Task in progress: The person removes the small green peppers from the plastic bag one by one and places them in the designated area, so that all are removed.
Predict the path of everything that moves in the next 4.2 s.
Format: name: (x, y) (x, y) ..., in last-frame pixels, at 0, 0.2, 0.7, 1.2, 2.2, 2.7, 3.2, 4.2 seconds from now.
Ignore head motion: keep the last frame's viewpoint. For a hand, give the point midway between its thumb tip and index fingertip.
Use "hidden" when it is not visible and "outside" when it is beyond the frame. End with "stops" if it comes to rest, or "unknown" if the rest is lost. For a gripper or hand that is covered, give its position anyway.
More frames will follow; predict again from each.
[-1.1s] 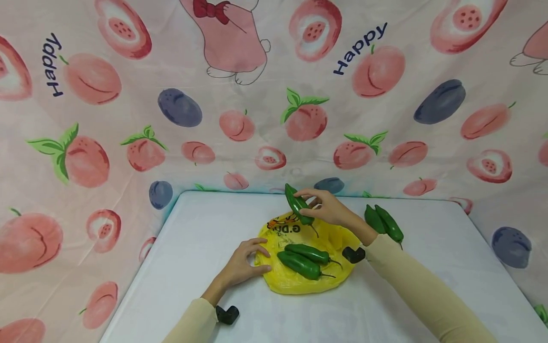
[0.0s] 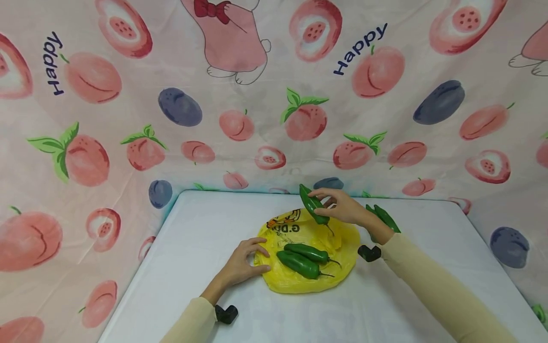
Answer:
green pepper: (313, 206) (325, 206) (359, 204) (390, 206) (408, 214) (409, 219) (407, 222) (403, 224)
right hand: (312, 204) (323, 204) (357, 203) (388, 204) (407, 210) (408, 214) (404, 218) (401, 220)

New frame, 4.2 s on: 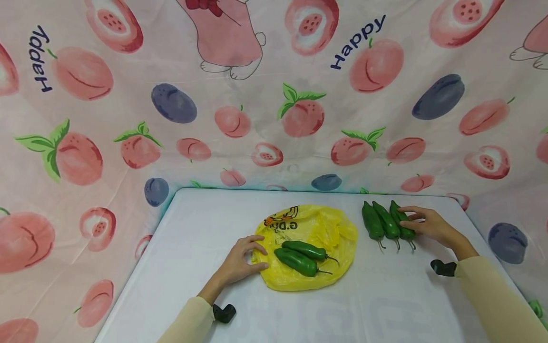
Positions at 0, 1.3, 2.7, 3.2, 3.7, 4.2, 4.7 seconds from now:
right hand: (399, 216) (401, 215) (381, 198) (365, 196) (347, 196) (331, 199) (316, 210)

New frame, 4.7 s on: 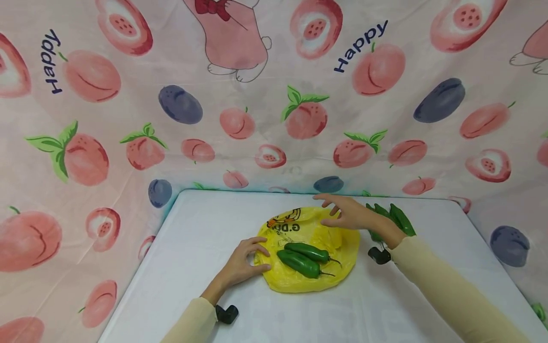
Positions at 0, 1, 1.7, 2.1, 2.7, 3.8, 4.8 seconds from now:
green pepper: (308, 252) (308, 252) (308, 251) (308, 251) (308, 251) (309, 240) (322, 239)
right hand: (318, 211) (301, 234) (302, 247) (302, 250) (302, 250) (303, 238) (317, 233)

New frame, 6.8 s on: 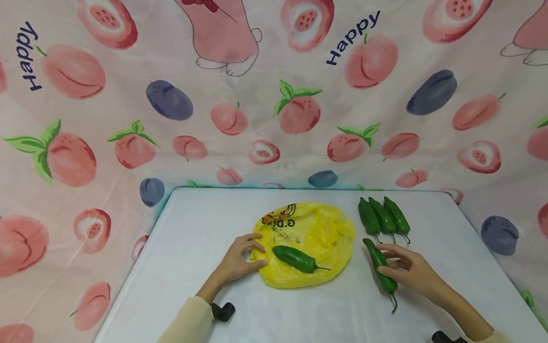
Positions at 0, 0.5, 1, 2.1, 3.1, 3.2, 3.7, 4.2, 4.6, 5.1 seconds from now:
green pepper: (381, 265) (389, 268) (391, 270) (389, 251) (384, 256) stops
right hand: (377, 255) (380, 257) (378, 257) (377, 255) (384, 254) (385, 252) (385, 236) (381, 230) (376, 228) (364, 226)

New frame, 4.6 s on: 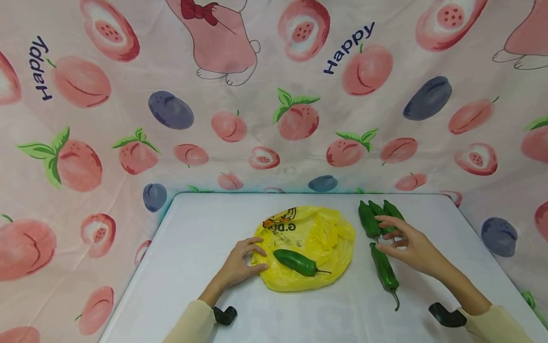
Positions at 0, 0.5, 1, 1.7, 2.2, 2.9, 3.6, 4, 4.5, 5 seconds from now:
right hand: (376, 232) (364, 229) (348, 227) (321, 229) (304, 236) (292, 247) (291, 257) (291, 261) stops

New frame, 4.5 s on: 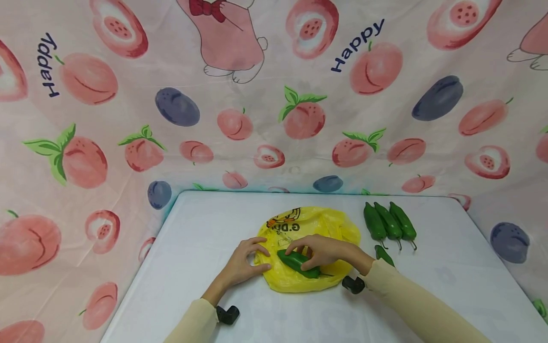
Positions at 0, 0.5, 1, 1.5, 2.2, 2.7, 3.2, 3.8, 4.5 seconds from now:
green pepper: (300, 263) (300, 263) (300, 262) (302, 249) (306, 246) (323, 244) (346, 242) (367, 243) (388, 249)
right hand: (295, 262) (295, 262) (295, 260) (298, 248) (301, 244) (319, 242) (342, 240) (363, 240) (383, 242)

